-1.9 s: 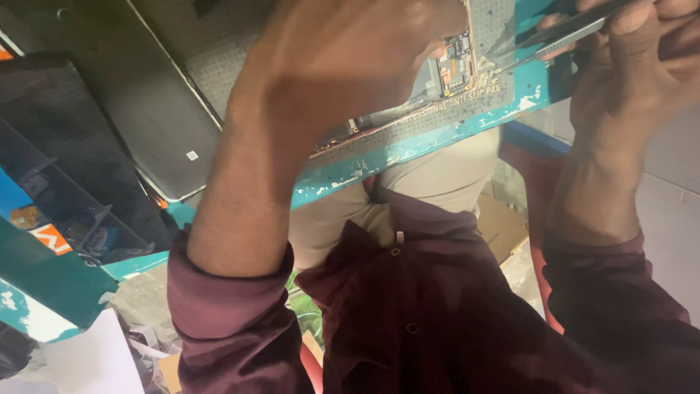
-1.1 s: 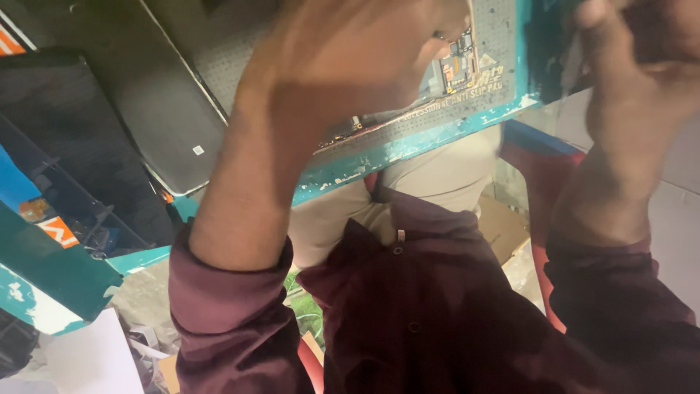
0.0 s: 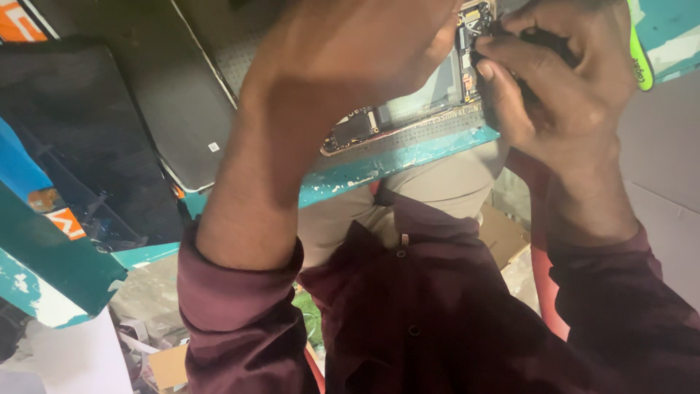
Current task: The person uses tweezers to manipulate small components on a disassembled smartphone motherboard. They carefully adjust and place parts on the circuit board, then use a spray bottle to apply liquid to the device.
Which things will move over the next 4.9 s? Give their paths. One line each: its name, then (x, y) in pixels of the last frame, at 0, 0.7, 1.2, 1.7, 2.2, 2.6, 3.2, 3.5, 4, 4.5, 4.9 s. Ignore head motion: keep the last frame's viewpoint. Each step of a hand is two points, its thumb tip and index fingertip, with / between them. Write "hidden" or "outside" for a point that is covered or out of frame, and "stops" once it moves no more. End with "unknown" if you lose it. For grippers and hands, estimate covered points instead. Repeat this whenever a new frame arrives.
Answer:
metal tweezers: hidden hidden hidden hidden (562, 12) (642, 39) (552, 8) (549, 8) stops
opened smartphone frame with circuit boards: (407, 96) (442, 101) (443, 92) (438, 93) (440, 94) (435, 90) (439, 96) (441, 97) (440, 96) (441, 96) (446, 96)
left hand: (418, 9)/outside (430, 7)/outside (408, 1)/outside (400, 17)/outside (392, 12)/outside (380, 6)/outside (395, 4)/(417, 6) outside outside/(419, 1) (389, 6)/outside (425, 6)/outside
right hand: (499, 69)/(495, 52) (505, 65)/(505, 47) (506, 66)/(507, 47) (507, 64)/(509, 47) (563, 68)/(588, 38) (680, 14)/(656, 13) outside outside outside/(588, 1) outside outside

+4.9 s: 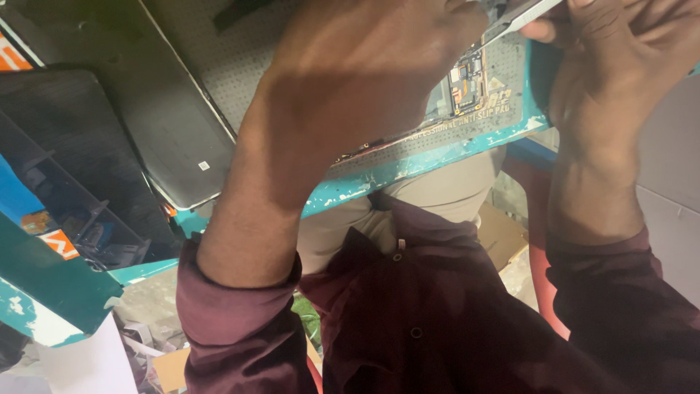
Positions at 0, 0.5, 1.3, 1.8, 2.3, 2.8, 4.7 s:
metal tweezers: (528, 14) (531, 19) (549, 18) stops
opened smartphone frame with circuit boards: (432, 103) (430, 104) (401, 106) (403, 107) (407, 111) (404, 107) (394, 105)
left hand: (408, 15)/(428, 8) (387, 10)/outside (417, 35)/(419, 11) (404, 42)/(415, 5) (412, 42)/(439, 10) (418, 37)/outside unknown
right hand: outside outside/(569, 16) (551, 67)/(570, 28) (551, 68)/(566, 35) (467, 101)/(486, 60) (452, 110)/(494, 48) (438, 109)/(471, 65)

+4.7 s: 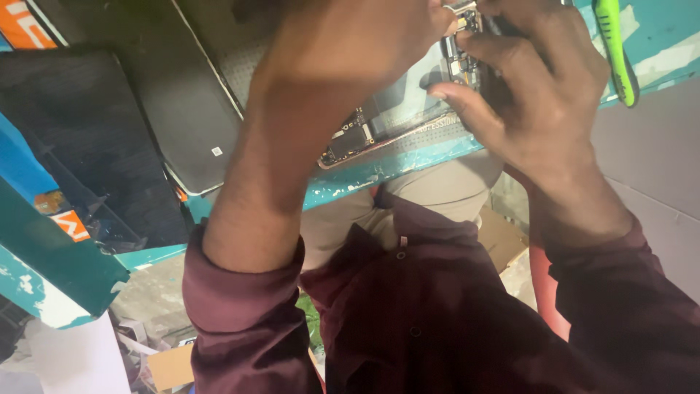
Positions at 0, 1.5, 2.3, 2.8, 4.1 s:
opened smartphone frame with circuit boards: (402, 94) (406, 90) (407, 91) (406, 100) (429, 131)
right hand: (445, 99)/(480, 55) (460, 84)/(503, 34) (460, 100)/(507, 41) (451, 108)/(490, 61) (483, 124)/(506, 91)

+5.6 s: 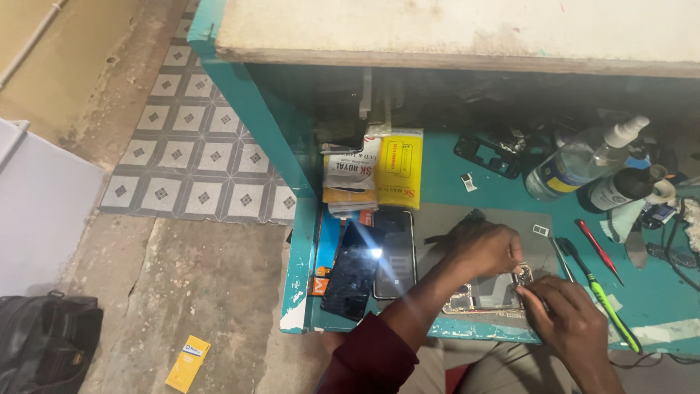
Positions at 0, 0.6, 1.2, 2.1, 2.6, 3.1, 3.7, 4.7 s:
opened smartphone frame with circuit boards: (489, 291) (491, 291) (490, 289) (487, 292) (486, 293) (471, 297) (465, 296) (464, 297)
left hand: (517, 272)/(514, 259) (522, 271)/(519, 259) (520, 268)/(517, 258) (521, 268)/(517, 260) (511, 266)/(504, 255) (495, 272)/(489, 263) (491, 271)/(484, 264) (489, 266)/(486, 262)
right hand: (524, 294)/(530, 284) (518, 298)/(534, 291) (519, 296)/(535, 282) (520, 296)/(535, 283) (502, 296)/(524, 280) (485, 302)/(506, 287) (482, 302)/(499, 290) (479, 302)/(497, 293)

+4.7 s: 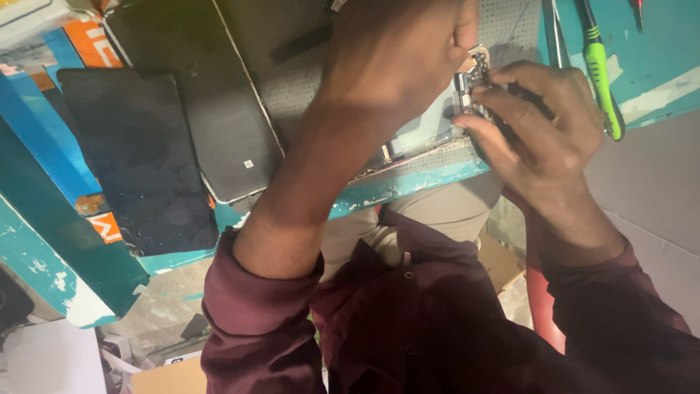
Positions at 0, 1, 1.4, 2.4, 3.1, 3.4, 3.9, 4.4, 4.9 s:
opened smartphone frame with circuit boards: (420, 123) (437, 143) (443, 125) (451, 85) (452, 86) (462, 89) (459, 85) (457, 112) (441, 117)
left hand: (466, 37)/(459, 32) (485, 87)/(483, 77) (497, 65)/(493, 42) (514, 8)/outside (519, 6)/outside (525, 11)/outside (530, 13)/outside (531, 26)/(527, 10) (503, 43)/(488, 20)
right hand: (450, 119)/(483, 95) (484, 138)/(506, 106) (497, 122)/(528, 84) (517, 72)/(549, 27) (522, 68)/(549, 24) (535, 73)/(569, 33) (543, 64)/(570, 29) (547, 83)/(572, 52) (534, 79)/(531, 65)

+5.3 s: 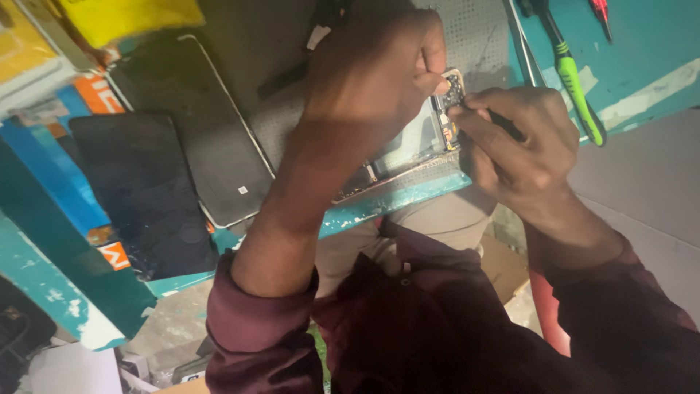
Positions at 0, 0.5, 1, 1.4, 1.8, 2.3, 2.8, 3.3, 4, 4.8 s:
left hand: (444, 78)/(426, 65) (434, 63)/(425, 59) (432, 59)/(419, 63) (435, 60)/(417, 63) (428, 65)/(412, 64) (418, 69)/(408, 69) (419, 73)/(412, 69) (414, 77)/(414, 72) (412, 81)/(413, 75) (401, 87)/(411, 73)
right hand: (472, 122)/(456, 111) (471, 120)/(456, 104) (469, 122)/(450, 106) (458, 116)/(441, 102) (480, 124)/(462, 98) (442, 129)/(461, 104) (464, 116)/(476, 102) (462, 117)/(484, 106) (462, 110)/(471, 99) (480, 120)/(456, 102)

